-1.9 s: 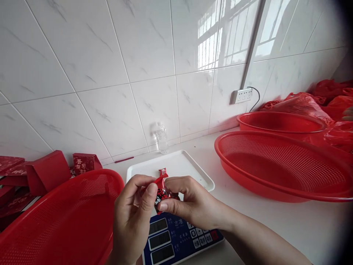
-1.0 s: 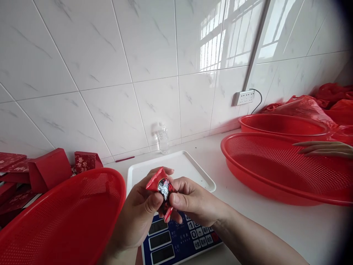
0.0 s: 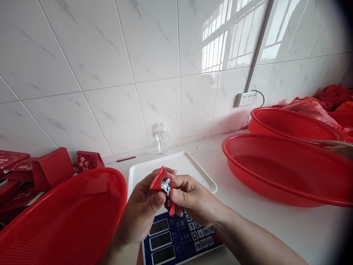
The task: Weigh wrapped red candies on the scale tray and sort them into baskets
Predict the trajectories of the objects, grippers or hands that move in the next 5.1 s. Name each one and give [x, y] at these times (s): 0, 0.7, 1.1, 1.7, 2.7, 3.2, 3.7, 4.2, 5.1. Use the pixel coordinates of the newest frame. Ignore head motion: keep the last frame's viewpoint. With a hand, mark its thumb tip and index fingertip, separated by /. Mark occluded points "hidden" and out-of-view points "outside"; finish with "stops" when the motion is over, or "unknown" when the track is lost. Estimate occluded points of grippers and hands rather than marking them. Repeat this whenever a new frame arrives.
red and black wrapped candy: [166, 188] [172, 177] [173, 173] [170, 179] [171, 191] [171, 191] [173, 190] [169, 195] [167, 192]
left hand: [165, 193]/[176, 179] [167, 171]/[168, 164] [174, 176]/[173, 172] [168, 183]/[167, 172] [166, 191]/[165, 175] [164, 191]/[163, 173] [169, 193]/[164, 170] [160, 189]/[160, 170] [161, 179]/[164, 205]
right hand: [170, 194]/[168, 204] [169, 169]/[177, 176] [172, 163]/[175, 171] [178, 180]/[175, 172] [174, 176]/[182, 202] [174, 178]/[183, 202] [176, 179]/[184, 203] [171, 186]/[180, 211] [170, 183]/[179, 205]

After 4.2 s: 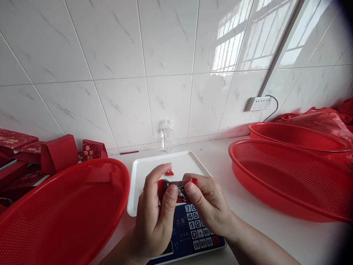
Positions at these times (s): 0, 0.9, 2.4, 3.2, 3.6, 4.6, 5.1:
red and black wrapped candy: [179, 191] [176, 188] [178, 177] [180, 175] [178, 174] [178, 175] [166, 174]
left hand: [170, 184]/[170, 165] [172, 174]/[172, 200] [175, 188]/[172, 171] [180, 182]/[173, 165] [174, 178]/[167, 164] [177, 180]/[171, 167] [180, 177]/[185, 167]
right hand: [183, 182]/[188, 208] [182, 180]/[187, 203] [183, 186]/[183, 158] [186, 182]/[186, 168] [180, 188]/[182, 155] [184, 179]/[182, 171] [171, 186]/[176, 191]

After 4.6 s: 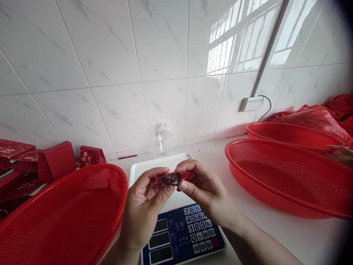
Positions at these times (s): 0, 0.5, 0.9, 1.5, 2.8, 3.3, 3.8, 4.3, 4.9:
red and black wrapped candy: [172, 179] [161, 178] [163, 182] [182, 195] [184, 186] [186, 182] [188, 188] [188, 194] [181, 193]
left hand: [171, 184]/[165, 171] [174, 181]/[179, 171] [179, 189]/[177, 205] [198, 215]/[202, 187] [185, 195]/[195, 201] [177, 187]/[186, 199] [189, 213]/[174, 165] [194, 215]/[183, 168] [187, 208]/[182, 171]
right hand: [177, 183]/[176, 175] [165, 189]/[170, 194] [183, 180]/[172, 171] [180, 202]/[154, 204] [189, 183]/[157, 180] [190, 174]/[161, 176] [185, 181]/[179, 197] [178, 188]/[180, 205] [188, 196]/[173, 201]

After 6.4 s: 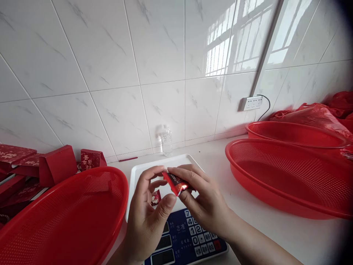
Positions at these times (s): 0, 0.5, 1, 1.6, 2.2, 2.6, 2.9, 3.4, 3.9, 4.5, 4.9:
red and black wrapped candy: [175, 183] [168, 181] [160, 188] [158, 190] [160, 191] [157, 188] [154, 186] [171, 197] [187, 191] stops
left hand: [173, 190]/[165, 169] [161, 179]/[153, 164] [166, 182]/[177, 167] [151, 178]/[172, 169] [161, 184]/[178, 177] [168, 186]/[176, 176] [166, 183]/[173, 177] [193, 203]/[188, 205] [192, 200]/[195, 202] [196, 204]/[194, 208] [194, 201]/[189, 213]
right hand: [175, 186]/[164, 172] [174, 182]/[170, 167] [168, 195]/[172, 190] [164, 196]/[170, 209] [168, 196]/[179, 214] [164, 195]/[181, 209] [165, 188]/[179, 202] [169, 194]/[168, 194] [174, 197]/[157, 184] [182, 188]/[157, 189] [184, 178]/[157, 183]

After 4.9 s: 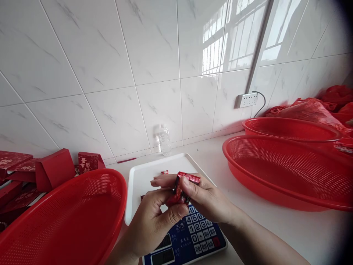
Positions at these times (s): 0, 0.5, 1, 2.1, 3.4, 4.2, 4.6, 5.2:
red and black wrapped candy: [183, 188] [181, 190] [182, 189] [174, 201] [165, 199] [160, 191] [162, 189] [167, 190]
left hand: [189, 200]/[185, 212] [185, 201]/[193, 211] [187, 202]/[189, 196] [161, 191]/[156, 219] [168, 202]/[171, 197] [162, 190]/[164, 190] [153, 181]/[159, 182] [156, 188]/[161, 189]
right hand: [178, 177]/[153, 184] [189, 182]/[152, 181] [175, 190]/[153, 188] [175, 178]/[181, 210] [176, 202]/[166, 191] [172, 193]/[173, 200] [171, 191]/[174, 199] [167, 196]/[166, 192]

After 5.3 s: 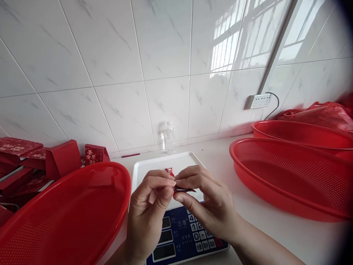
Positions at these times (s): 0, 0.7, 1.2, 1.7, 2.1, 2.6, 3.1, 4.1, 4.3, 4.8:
red and black wrapped candy: [180, 188] [184, 192] [173, 187] [174, 181] [180, 180] [184, 192] [184, 192] [183, 191] [184, 190] [181, 182]
red packet with gold emblem: hidden hidden hidden hidden hidden hidden hidden [153, 180] [163, 174] [161, 175]
left hand: [168, 186]/[173, 186] [172, 192]/[179, 191] [158, 185]/[163, 184] [168, 177]/[171, 171] [155, 162]/[154, 156] [171, 199]/[172, 184] [97, 210]/[100, 187] [168, 183]/[163, 170] [179, 187]/[173, 169] [154, 165]/[152, 157]
right hand: [175, 192]/[176, 191] [178, 194]/[177, 195] [185, 180]/[187, 186] [179, 180]/[178, 183] [184, 171]/[180, 173] [189, 172]/[181, 165] [190, 173]/[182, 164] [188, 189]/[181, 185] [189, 191]/[180, 191] [188, 177]/[178, 169]

